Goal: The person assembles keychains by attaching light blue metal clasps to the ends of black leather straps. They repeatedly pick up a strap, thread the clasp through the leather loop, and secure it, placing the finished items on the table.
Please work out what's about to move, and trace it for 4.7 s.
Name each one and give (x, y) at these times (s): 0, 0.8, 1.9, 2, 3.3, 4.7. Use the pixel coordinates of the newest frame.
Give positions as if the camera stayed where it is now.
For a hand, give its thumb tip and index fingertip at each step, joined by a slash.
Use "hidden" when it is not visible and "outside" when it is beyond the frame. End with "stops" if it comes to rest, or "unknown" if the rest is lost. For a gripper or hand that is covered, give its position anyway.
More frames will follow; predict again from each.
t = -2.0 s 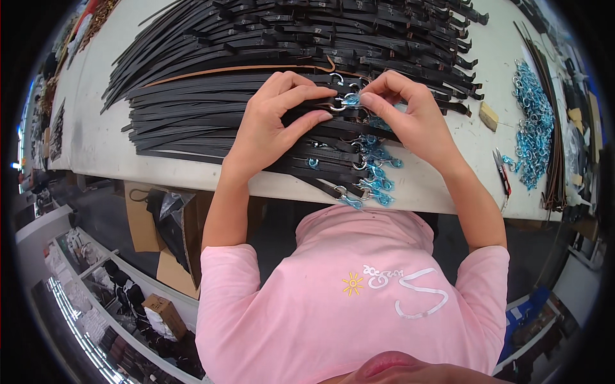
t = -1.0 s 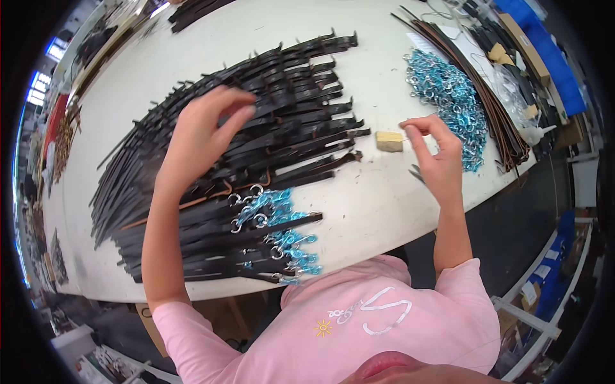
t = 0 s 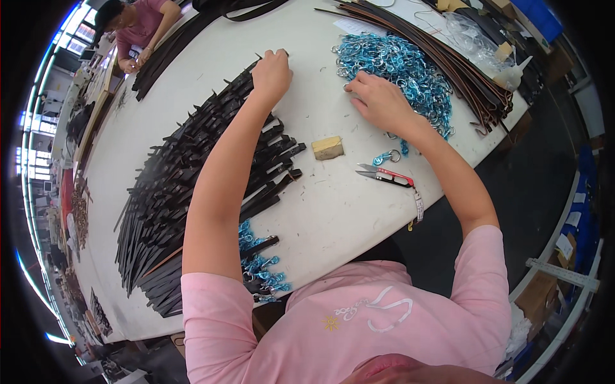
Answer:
black leather strap: hidden (248, 66) (115, 107) (102, 115) (151, 226) (241, 219)
left hand: (286, 71)/(281, 59) (247, 67)/(247, 65) (62, 135)/(62, 114) (82, 148)/(82, 128) unknown
right hand: (357, 97)/(354, 91) (362, 102)/(357, 93) (285, 71)/(283, 67) (282, 70)/(282, 66) unknown

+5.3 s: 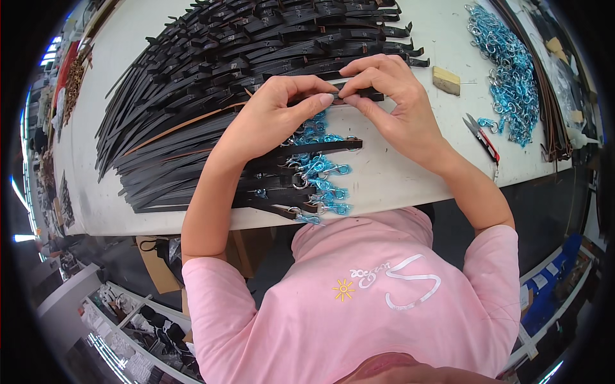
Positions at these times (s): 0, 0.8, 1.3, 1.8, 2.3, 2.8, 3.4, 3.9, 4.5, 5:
black leather strap: (312, 97) (357, 89) (356, 93) (355, 93) (321, 95) (319, 98) (355, 88) (327, 95) (354, 95) (356, 95)
left hand: (331, 100)/(333, 97) (353, 96)/(353, 99) (356, 98)/(353, 101) (350, 96)/(350, 101) (353, 92)/(354, 95) (351, 97)/(352, 101) (355, 91)/(351, 101) (354, 89)/(345, 97) (349, 98)/(351, 103) (352, 99)/(352, 102)
right hand: (354, 101)/(352, 89) (367, 91)/(365, 75) (363, 91)/(365, 86) (363, 90)/(364, 89) (362, 93)/(367, 90) (363, 93)/(368, 90) (362, 90)/(366, 86) (364, 93)/(366, 86) (366, 101)/(367, 92) (370, 103)/(368, 91)

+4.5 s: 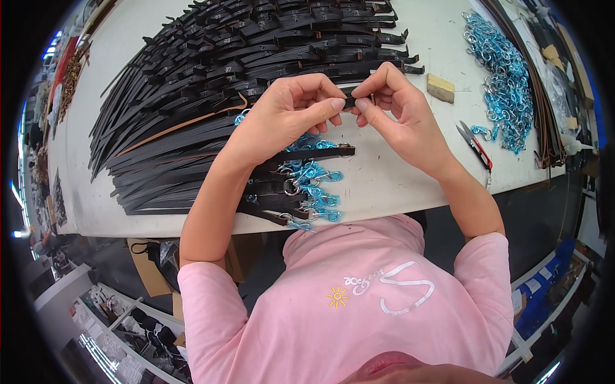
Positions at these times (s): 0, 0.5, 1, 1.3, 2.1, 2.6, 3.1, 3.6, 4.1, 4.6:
black leather strap: (348, 101) (349, 101) (329, 107) (319, 106) (327, 103) (312, 105) (237, 111) (248, 77) (315, 86) (321, 92)
light blue metal clasp: hidden hidden hidden hidden hidden hidden (484, 90) (550, 62) (344, 92) (350, 98)
left hand: (342, 104)/(344, 109) (346, 105)/(346, 108) (343, 92)/(343, 107) (347, 99)/(339, 111) (345, 108)/(341, 107) (337, 102)/(329, 109) (247, 109)/(252, 96) (281, 94)/(285, 85) (334, 88)/(331, 103) (335, 96)/(331, 108)
right hand: (360, 107)/(360, 98) (363, 109)/(362, 97) (359, 100)/(361, 95) (359, 102)/(360, 97) (360, 101)/(361, 95) (351, 112)/(351, 96) (483, 92)/(486, 88) (550, 67)/(531, 51) (354, 83)/(346, 82) (362, 89)/(349, 88)

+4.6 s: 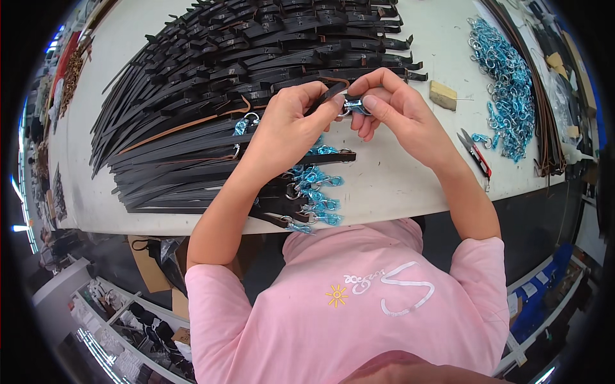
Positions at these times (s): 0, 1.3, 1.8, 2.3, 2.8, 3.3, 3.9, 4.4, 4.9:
black leather strap: (325, 97) (325, 107) (319, 111) (315, 111) (341, 128) (325, 119) stops
light blue metal clasp: (354, 106) (374, 104) (362, 107) (362, 108) hidden hidden hidden hidden (371, 117)
left hand: (339, 102)/(334, 114) (337, 115)/(333, 98) (348, 125)/(346, 97) (349, 125)/(346, 95) (358, 146)/(362, 112) (340, 130)/(339, 113) (336, 128)/(338, 111) (338, 128)/(339, 110) (342, 128)/(342, 113)
right hand: (366, 97)/(353, 95) (390, 96)/(376, 81) (373, 101)/(362, 91) (372, 103)/(360, 94) (358, 130)/(351, 131) (358, 120)/(354, 123) (360, 120)/(354, 123) (356, 119)/(351, 120) (352, 120)/(352, 125)

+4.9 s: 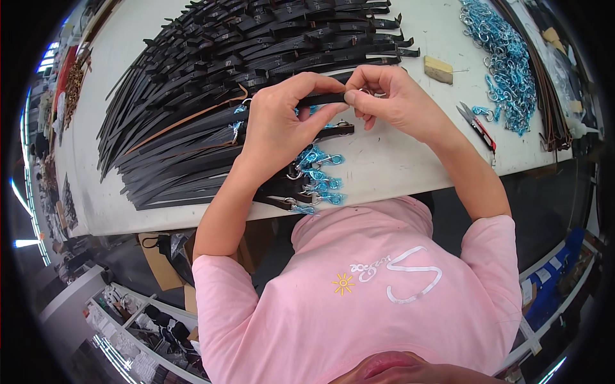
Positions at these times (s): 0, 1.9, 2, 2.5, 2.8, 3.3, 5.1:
black leather strap: (317, 99) (376, 130) (376, 130) (384, 120) (382, 117) (380, 116) (387, 115)
light blue metal clasp: (366, 92) (410, 127) (410, 127) (408, 117) (409, 113) stops
left hand: (338, 106)/(337, 91) (386, 140)/(385, 128) (381, 139)/(385, 125) (372, 120)/(369, 123) (375, 115)/(374, 123) (373, 115)/(375, 122) (384, 117)/(377, 123)
right hand: (346, 96)/(348, 102) (402, 134)/(398, 134) (402, 133)/(398, 134) (396, 123)/(396, 127) (396, 119)/(395, 123) stops

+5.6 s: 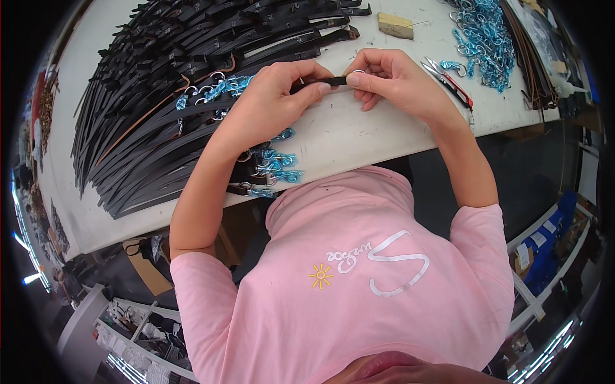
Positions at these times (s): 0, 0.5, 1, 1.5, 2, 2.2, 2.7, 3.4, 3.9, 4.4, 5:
black leather strap: (322, 83) (311, 85) (309, 81) (311, 81) (303, 76) (299, 76) (296, 76) (296, 79) (308, 79) (311, 81) (295, 82)
light blue metal clasp: (359, 72) (371, 93) (371, 89) (368, 91) hidden hidden hidden hidden (366, 87) (368, 88) (359, 97)
left hand: (329, 89)/(328, 85) (316, 95)/(318, 80) (313, 89)/(316, 75) (315, 88)/(314, 74) (310, 83)/(307, 70) (307, 83)/(306, 71) (310, 82)/(305, 71) (310, 84)/(307, 73) (321, 85)/(314, 75) (326, 88)/(319, 75) (316, 91)/(310, 79)
right hand: (348, 80)/(348, 84) (334, 76)/(342, 87) (335, 70)/(346, 86) (331, 68)/(345, 84) (327, 67)/(337, 86) (321, 78)/(333, 89) (323, 63)/(331, 81) (321, 69)/(333, 85) (341, 69)/(336, 77) (340, 71)/(342, 82) (321, 81)/(334, 91)

